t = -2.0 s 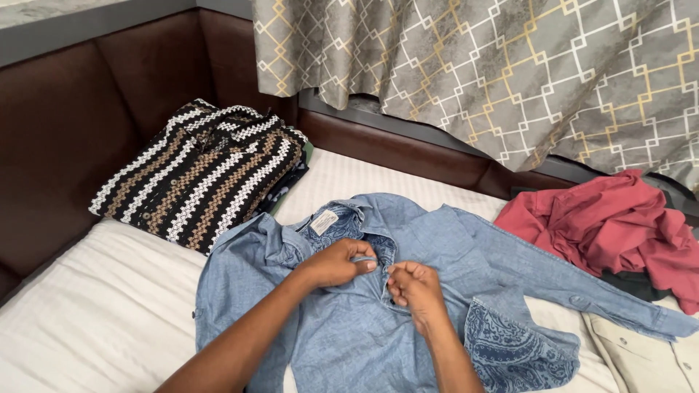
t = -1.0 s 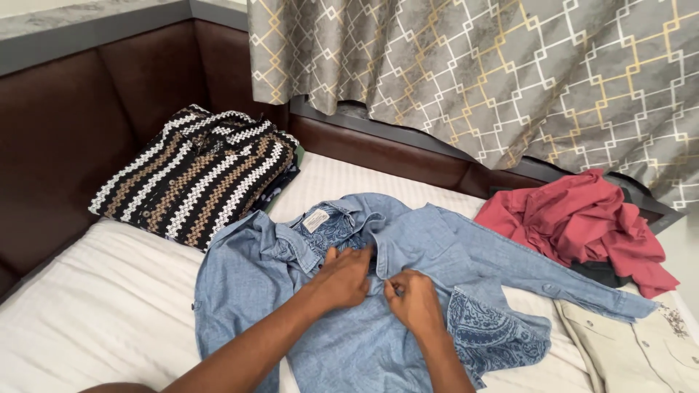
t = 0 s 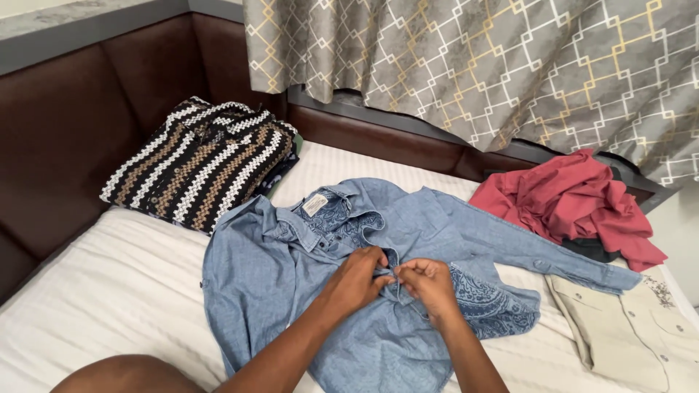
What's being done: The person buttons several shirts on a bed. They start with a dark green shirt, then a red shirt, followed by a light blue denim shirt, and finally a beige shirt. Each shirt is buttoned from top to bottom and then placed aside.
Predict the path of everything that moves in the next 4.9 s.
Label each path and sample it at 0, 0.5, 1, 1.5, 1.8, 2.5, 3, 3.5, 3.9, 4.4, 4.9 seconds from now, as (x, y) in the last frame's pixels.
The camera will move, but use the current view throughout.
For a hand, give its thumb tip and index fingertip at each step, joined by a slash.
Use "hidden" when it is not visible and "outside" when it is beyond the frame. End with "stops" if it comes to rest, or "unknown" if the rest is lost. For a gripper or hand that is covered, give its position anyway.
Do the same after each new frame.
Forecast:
left hand: (391, 282)/(383, 264) (387, 277)/(383, 271) (385, 277)/(382, 274) (381, 280)/(389, 271) (391, 292)/(403, 268) (401, 292)/(404, 283) (399, 293)/(401, 287) (401, 290)/(397, 285) (403, 289)/(397, 290) (411, 311)/(414, 295) (410, 286)/(404, 280)
right hand: (400, 270)/(396, 271) (399, 268)/(399, 273) (392, 269)/(393, 274) (414, 271)/(410, 273) (416, 321)/(418, 304) (410, 286)/(410, 286) (417, 284)/(412, 290) (409, 285)/(407, 290) (409, 286)/(406, 289) (437, 264)/(432, 268) (413, 283)/(414, 282)

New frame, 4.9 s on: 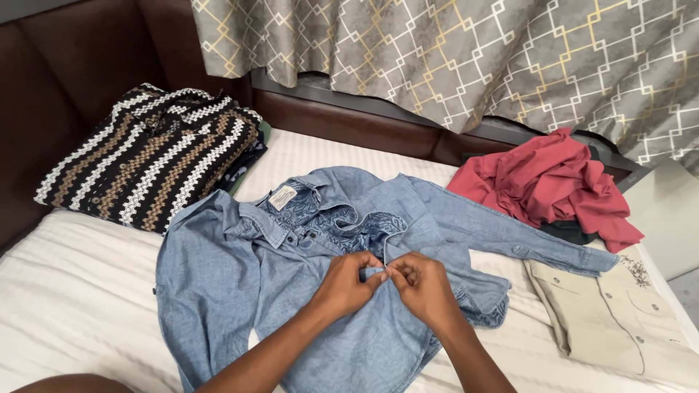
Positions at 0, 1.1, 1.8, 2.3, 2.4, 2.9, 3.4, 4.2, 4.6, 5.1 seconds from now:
light blue denim shirt: (333, 265) (333, 266) (336, 268) (344, 268) (344, 267) (349, 261) (402, 287) (451, 271) (487, 264) (398, 266)
left hand: (385, 275)/(379, 269) (383, 275)/(384, 279) (384, 277)/(379, 279) (322, 206)/(319, 200) (316, 224)/(291, 200) (293, 244)/(280, 230) (390, 288)/(398, 278) (358, 274)/(361, 269) (363, 286)/(371, 283) (372, 263)/(385, 273)
right hand: (390, 271)/(391, 270) (395, 270)/(391, 271) (390, 273)/(388, 278) (454, 236)/(451, 240) (435, 241)/(436, 241) (383, 297)/(412, 238) (388, 283)/(391, 251) (421, 248)/(428, 238) (445, 232)/(448, 234) (421, 270)/(425, 238)

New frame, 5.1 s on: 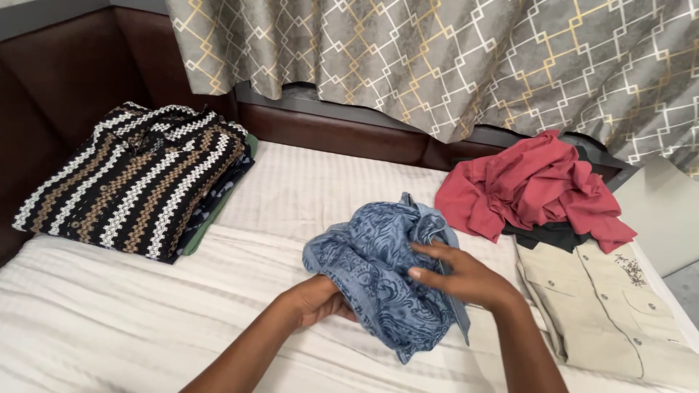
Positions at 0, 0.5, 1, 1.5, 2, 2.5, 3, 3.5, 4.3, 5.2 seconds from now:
light blue denim shirt: (388, 273) (388, 291) (409, 268) (523, 144) (493, 168) (499, 160) (501, 167) (497, 174) stops
beige button-up shirt: (597, 306) (597, 306) (597, 306) (597, 306) (597, 306) (597, 306) (597, 306) (593, 313) (562, 270) (358, 280)
left hand: (363, 271)/(377, 280) (362, 281)/(366, 270) (387, 280)/(386, 257) (485, 157)/(488, 128) (473, 224)/(467, 195) (422, 173)/(435, 136) (454, 210)/(441, 179) (530, 295)/(494, 265) (471, 217)/(483, 219) (276, 263)/(271, 272)
right hand: (412, 275)/(415, 243) (459, 231)/(451, 232) (425, 266)/(442, 225) (585, 126)/(621, 111) (497, 189)/(517, 171) (500, 189)/(521, 172) (508, 205)/(523, 184) (611, 328)/(645, 353) (616, 263)/(587, 236) (427, 275)/(427, 266)

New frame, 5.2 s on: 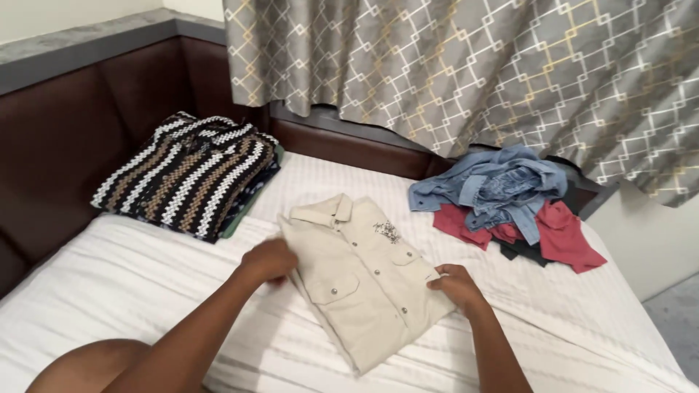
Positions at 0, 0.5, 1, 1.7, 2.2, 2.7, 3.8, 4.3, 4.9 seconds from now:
beige button-up shirt: (366, 278) (355, 275) (356, 265) stops
left hand: (288, 262)/(283, 270) (307, 255)/(317, 233) (317, 247)/(327, 226) (348, 244)/(347, 238) (355, 260)/(352, 254) (357, 262)/(351, 256) (327, 243)/(346, 222) (355, 256)/(349, 251) (355, 261)/(353, 253)
right hand: (430, 286)/(429, 278) (390, 262)/(389, 251) (358, 278)/(353, 255) (353, 264)/(353, 250) (364, 257)/(361, 265) (365, 263)/(361, 264) (382, 246)/(379, 252) (361, 264)/(361, 256) (363, 265)/(364, 266)

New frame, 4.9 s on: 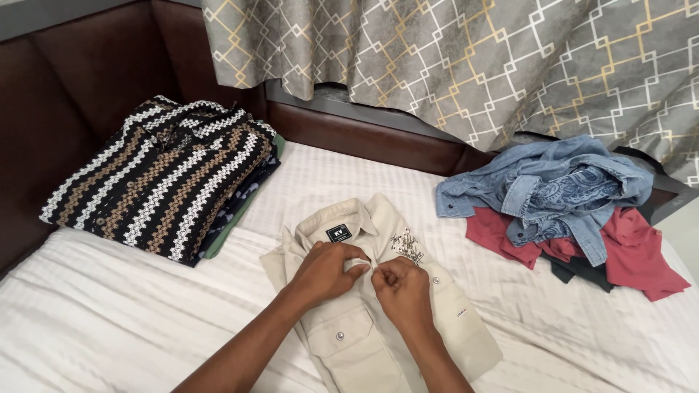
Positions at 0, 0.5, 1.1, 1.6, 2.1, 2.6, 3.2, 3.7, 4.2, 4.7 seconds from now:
beige button-up shirt: (374, 298) (374, 298) (380, 300) (405, 275) outside (410, 282) (401, 287) (394, 290) (397, 292) (392, 295)
left hand: (367, 270)/(364, 259) (366, 269)/(365, 264) (340, 281)/(337, 237) (350, 219)/(348, 211) outside (258, 246)/(259, 242) (321, 262)/(311, 243) (332, 271)/(327, 259) (332, 268)/(334, 261) (338, 281)/(335, 281)
right hand: (376, 271)/(378, 273) (376, 271)/(373, 274) (410, 266)/(410, 256) (520, 216)/(522, 222) unknown

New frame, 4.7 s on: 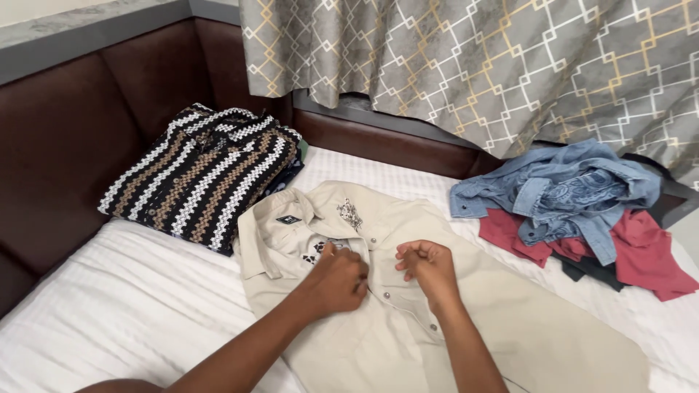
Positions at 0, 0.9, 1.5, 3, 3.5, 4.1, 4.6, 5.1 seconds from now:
beige button-up shirt: (410, 300) (423, 323) (418, 322) (426, 326) stops
left hand: (360, 285)/(357, 284) (389, 306)/(388, 296) (387, 302)/(388, 302) (427, 305)/(416, 296) (419, 305)/(418, 298) (400, 303)/(401, 296) (399, 277)/(406, 274) (401, 291)/(409, 282)
right hand: (405, 254)/(397, 253) (397, 299)/(399, 296) (408, 289)/(407, 293) (435, 293)/(433, 297) (435, 298)/(432, 303) (452, 307)/(452, 313) (445, 310)/(451, 311) (447, 301)/(453, 305)

